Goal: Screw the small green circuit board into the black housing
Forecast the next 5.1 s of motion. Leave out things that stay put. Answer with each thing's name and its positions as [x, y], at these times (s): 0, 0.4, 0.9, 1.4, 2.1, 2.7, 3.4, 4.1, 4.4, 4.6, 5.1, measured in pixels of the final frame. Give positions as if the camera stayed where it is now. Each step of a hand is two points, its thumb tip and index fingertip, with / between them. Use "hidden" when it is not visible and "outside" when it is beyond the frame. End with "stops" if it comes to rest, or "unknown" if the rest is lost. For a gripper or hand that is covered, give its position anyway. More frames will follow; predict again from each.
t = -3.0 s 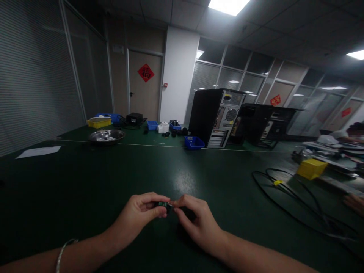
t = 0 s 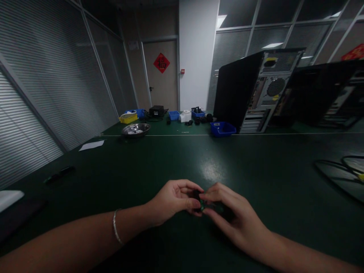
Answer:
black housing with green circuit board: [199, 201] [199, 200] [200, 200] [200, 197] [194, 195] [197, 186] [190, 187] [193, 189] [195, 187] stops
small black and green screwdriver: [218, 207] [219, 207] [219, 207] [220, 208] [221, 202] [217, 193] [215, 199] [216, 199] [214, 202] [215, 199] [216, 197]
left hand: [203, 207]/[204, 193] [204, 210]/[205, 194] [203, 209]/[205, 193] [205, 207]/[208, 189] [202, 205]/[204, 193] [196, 190]/[200, 181] [196, 195]/[198, 185] [197, 194]/[198, 183] [193, 186]/[198, 180] [192, 186]/[196, 179] [194, 189]/[195, 181]
right hand: [208, 211]/[201, 204] [209, 210]/[203, 206] [210, 211]/[204, 206] [209, 209]/[200, 203] [210, 203]/[201, 195] [215, 199]/[204, 186] [213, 202]/[200, 192] [213, 203]/[200, 194] [212, 209]/[198, 194] [213, 207]/[199, 189] [215, 203]/[203, 191]

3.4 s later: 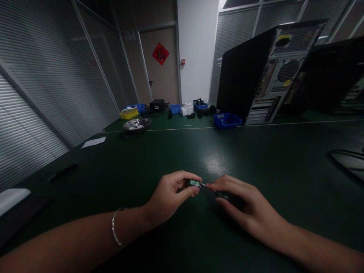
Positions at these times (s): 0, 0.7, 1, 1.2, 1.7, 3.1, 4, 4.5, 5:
black housing with green circuit board: [194, 184] [196, 185] [199, 183] [196, 182] [196, 182] [200, 208] [201, 200] [206, 196] [209, 199]
small black and green screwdriver: [222, 196] [222, 197] [221, 200] [221, 197] [223, 194] [224, 190] [221, 195] [229, 195] [227, 197]
left hand: [201, 191]/[202, 181] [201, 190]/[203, 179] [197, 182]/[202, 176] [195, 182]/[200, 175] [198, 185]/[199, 177] [204, 202]/[210, 207] [210, 219]/[206, 196] [213, 217]/[207, 188] [216, 216]/[210, 192]
right hand: [219, 199]/[205, 189] [219, 201]/[205, 191] [219, 207]/[202, 191] [219, 205]/[203, 186] [222, 200]/[207, 188] [222, 196]/[210, 184] [219, 212]/[211, 198] [219, 206]/[217, 193] [218, 210]/[214, 198]

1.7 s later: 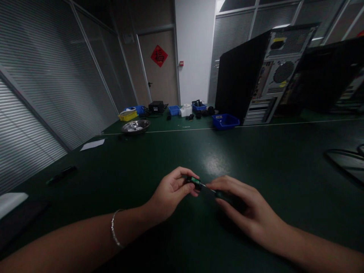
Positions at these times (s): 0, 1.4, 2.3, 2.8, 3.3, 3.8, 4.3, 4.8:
black housing with green circuit board: [195, 183] [198, 209] [200, 201] [204, 197] [207, 199] [202, 195] [199, 192] [194, 185]
left hand: [197, 186]/[197, 178] [202, 203]/[209, 208] [208, 220]/[205, 196] [211, 217]/[205, 189] [214, 217]/[208, 193] [207, 204]/[206, 190] [202, 196]/[201, 186] [201, 192]/[202, 180]
right hand: [220, 201]/[205, 189] [220, 197]/[208, 185] [217, 213]/[209, 199] [217, 207]/[214, 194] [216, 211]/[212, 199] [218, 205]/[214, 197] [219, 204]/[214, 196] [219, 195]/[210, 185]

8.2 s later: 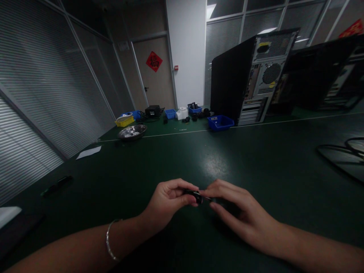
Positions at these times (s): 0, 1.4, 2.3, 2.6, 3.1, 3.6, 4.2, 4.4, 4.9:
black housing with green circuit board: [195, 196] [199, 210] [200, 206] [202, 209] [202, 210] [197, 206] [192, 207] [191, 209] [189, 208]
small black and green screwdriver: [217, 201] [214, 207] [218, 198] [215, 203] [213, 205] [209, 207] [208, 206] [209, 209] [214, 210]
left hand: [198, 200]/[197, 190] [198, 211]/[203, 199] [202, 223]/[205, 198] [202, 222]/[207, 200] [204, 225]/[207, 200] [203, 213]/[201, 193] [198, 219]/[195, 193] [197, 219]/[194, 194] [195, 216]/[194, 196]
right hand: [214, 207]/[199, 197] [212, 223]/[197, 207] [211, 210]/[202, 190] [212, 218]/[199, 195] [210, 219]/[196, 197] [205, 217]/[196, 203] [205, 215]/[193, 200] [206, 214]/[195, 199] [210, 216]/[199, 203]

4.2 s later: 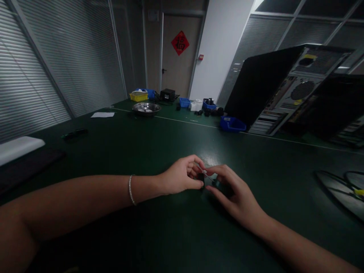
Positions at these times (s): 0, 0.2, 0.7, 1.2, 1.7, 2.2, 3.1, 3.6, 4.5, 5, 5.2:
black housing with green circuit board: [201, 180] [201, 181] [199, 180] [197, 178] [203, 174] [202, 171] [203, 177] [196, 166] [197, 171] stops
small black and green screwdriver: [217, 182] [218, 184] [223, 185] [225, 184] [226, 183] [225, 183] [224, 188] [223, 184] [218, 181] stops
left hand: [205, 189]/[206, 171] [204, 189]/[205, 171] [204, 187]/[205, 172] [202, 185]/[203, 170] [205, 180]/[206, 169] [202, 175]/[203, 165] [202, 179]/[203, 172] [199, 166]/[193, 159] [199, 165]/[207, 167] [202, 178]/[207, 172] [201, 179]/[206, 171]
right hand: [212, 188]/[206, 174] [213, 187]/[207, 174] [218, 189]/[211, 177] [220, 188]/[212, 181] [222, 190]/[216, 172] [223, 189]/[211, 177] [220, 193]/[207, 182] [221, 189]/[209, 177] [215, 185]/[202, 175] stops

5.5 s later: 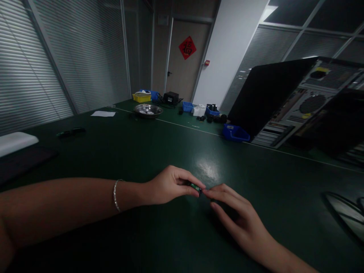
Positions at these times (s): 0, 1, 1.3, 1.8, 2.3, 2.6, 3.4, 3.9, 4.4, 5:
black housing with green circuit board: [195, 188] [197, 205] [198, 202] [195, 199] [199, 199] [197, 196] [197, 187] [200, 190] stops
left hand: [200, 198]/[206, 189] [200, 217]/[216, 214] [202, 226]/[206, 201] [197, 213]/[201, 206] [200, 221]/[201, 207] [195, 201]/[202, 195] [197, 192]/[203, 188] [200, 196]/[200, 188] [200, 196]/[198, 192] [200, 197]/[198, 192]
right hand: [215, 206]/[202, 193] [219, 201]/[209, 189] [217, 200]/[207, 187] [216, 202]/[206, 188] [216, 204]/[205, 191] [217, 206]/[206, 191] [217, 207]/[203, 194] [218, 208]/[204, 194] [219, 209]/[205, 196] [218, 210]/[206, 197]

